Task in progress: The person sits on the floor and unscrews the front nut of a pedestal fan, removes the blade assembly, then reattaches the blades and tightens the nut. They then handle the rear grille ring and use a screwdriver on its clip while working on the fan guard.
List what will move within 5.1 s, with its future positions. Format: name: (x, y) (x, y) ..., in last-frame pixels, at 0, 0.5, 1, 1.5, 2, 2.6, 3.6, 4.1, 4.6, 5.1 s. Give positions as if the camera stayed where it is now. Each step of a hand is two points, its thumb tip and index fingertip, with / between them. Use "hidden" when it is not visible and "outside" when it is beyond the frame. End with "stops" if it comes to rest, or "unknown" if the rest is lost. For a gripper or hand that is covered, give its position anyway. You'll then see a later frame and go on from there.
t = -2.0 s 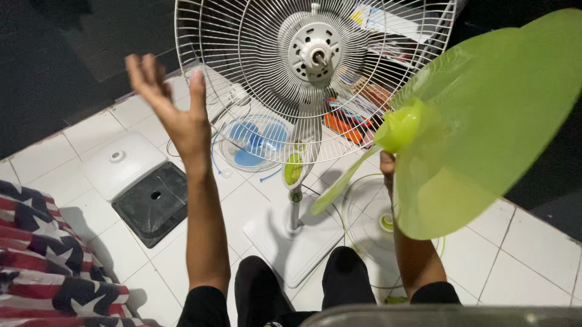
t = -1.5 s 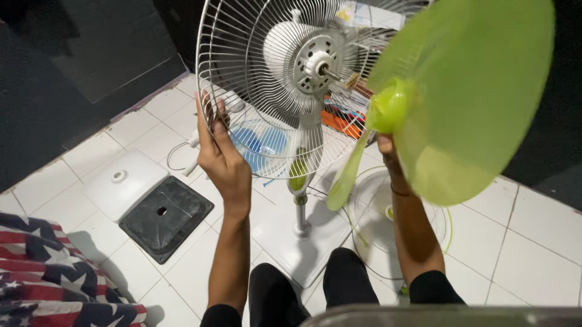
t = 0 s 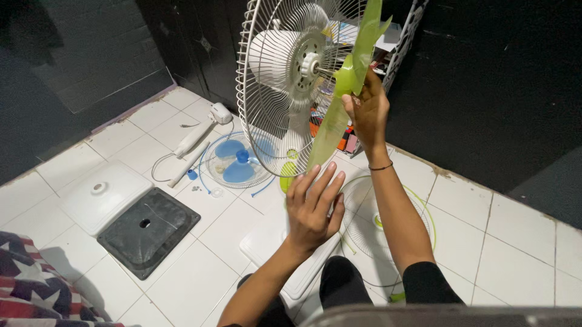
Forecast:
green three-blade fan propeller: (349, 78) (348, 79) (347, 76) (347, 75) (345, 72) (336, 69) (320, 134) stops
pedestal fan head with white rear grille: (296, 73) (296, 75) (296, 75) (297, 75) (298, 74) (298, 73) (287, 71) (283, 74) (283, 93) (283, 117)
left hand: (339, 194)/(340, 174) (304, 178)/(279, 161) (291, 177)/(264, 158) (286, 178)/(268, 158) (291, 180)/(277, 160) (292, 180)/(277, 160) (217, 157)/(182, 128) (217, 156)/(182, 127) (290, 179)/(284, 157) (360, 219)/(354, 219)
right hand: (343, 95)/(361, 65) (339, 97)/(365, 62) (340, 97)/(365, 61) (346, 95)/(365, 58) (342, 91)/(363, 57) (334, 88)/(355, 54) (380, 109)/(380, 96) (375, 119)/(376, 106) (369, 145)/(379, 125) (425, 195)/(422, 186)

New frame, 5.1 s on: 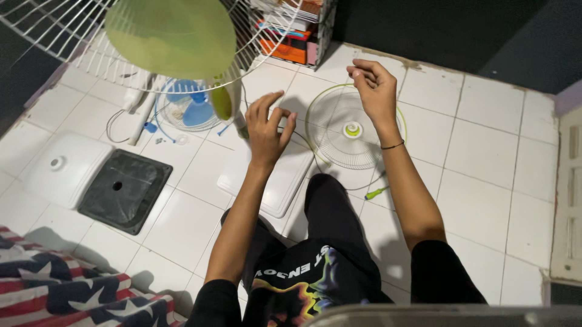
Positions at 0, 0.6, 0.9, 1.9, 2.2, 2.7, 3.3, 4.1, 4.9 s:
white round blade nut: (353, 128) (353, 128) (353, 128) (350, 131) (355, 132) (326, 107) (286, 112) (247, 67) outside
left hand: (294, 114)/(287, 115) (319, 127)/(315, 125) (319, 127)/(315, 125) (307, 144)/(305, 145) (308, 144)/(305, 144) (311, 125)/(306, 118) (288, 111)/(288, 108) (226, 73)/(221, 64) (196, 9)/outside
right hand: (357, 71)/(354, 61) (368, 99)/(367, 95) (360, 111)/(359, 106) (351, 125)/(350, 116) (352, 123)/(355, 118) (340, 99)/(330, 100) (305, 101)/(303, 95) (249, 73)/(251, 43) outside

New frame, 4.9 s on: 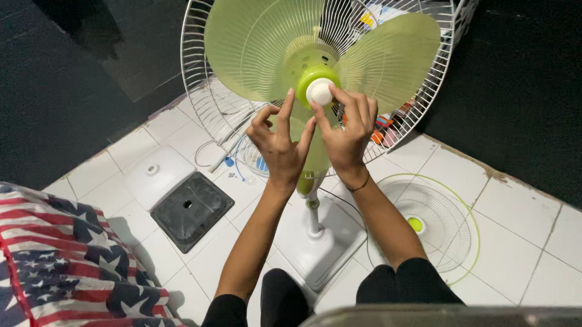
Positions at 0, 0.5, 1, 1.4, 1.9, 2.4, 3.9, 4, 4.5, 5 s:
left hand: (314, 122)/(289, 94) (319, 112)/(298, 82) (317, 107)/(296, 80) stops
right hand: (315, 107)/(331, 90) (315, 101)/(333, 84) (318, 103)/(322, 74) (315, 96)/(329, 69) (311, 102)/(334, 72) (319, 107)/(324, 68) (318, 100)/(322, 77) (318, 103)/(323, 73) (316, 103)/(321, 73) (321, 102)/(319, 76)

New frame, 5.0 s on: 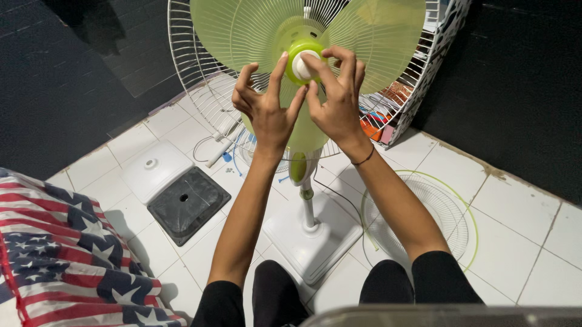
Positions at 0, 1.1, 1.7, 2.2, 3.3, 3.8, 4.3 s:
left hand: (306, 89)/(285, 60) (311, 80)/(299, 61) (308, 80)/(297, 62) (307, 83)/(301, 60) (312, 85)/(284, 70) (305, 92)/(284, 60) (303, 88)/(284, 58)
right hand: (311, 86)/(309, 57) (322, 83)/(330, 62) (318, 88)/(322, 86) (316, 91)/(323, 89) (315, 89)/(323, 83) (302, 74)/(316, 54) (299, 75)/(320, 54)

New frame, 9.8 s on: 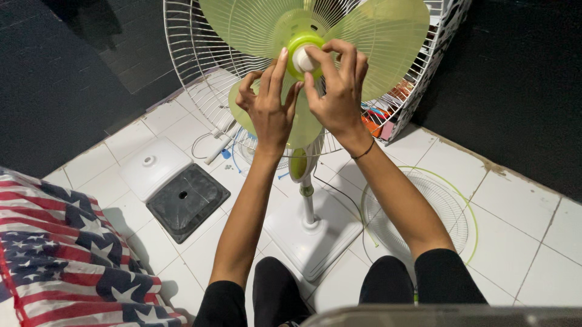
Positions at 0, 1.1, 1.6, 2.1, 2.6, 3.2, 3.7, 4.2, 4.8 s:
right hand: (308, 76)/(311, 50) (306, 78)/(317, 47) (304, 76)/(309, 51) (312, 78)/(308, 48) (309, 78)/(308, 50) (300, 77)/(323, 50) (304, 76)/(319, 51) (308, 75)/(308, 49) (309, 74)/(307, 50)

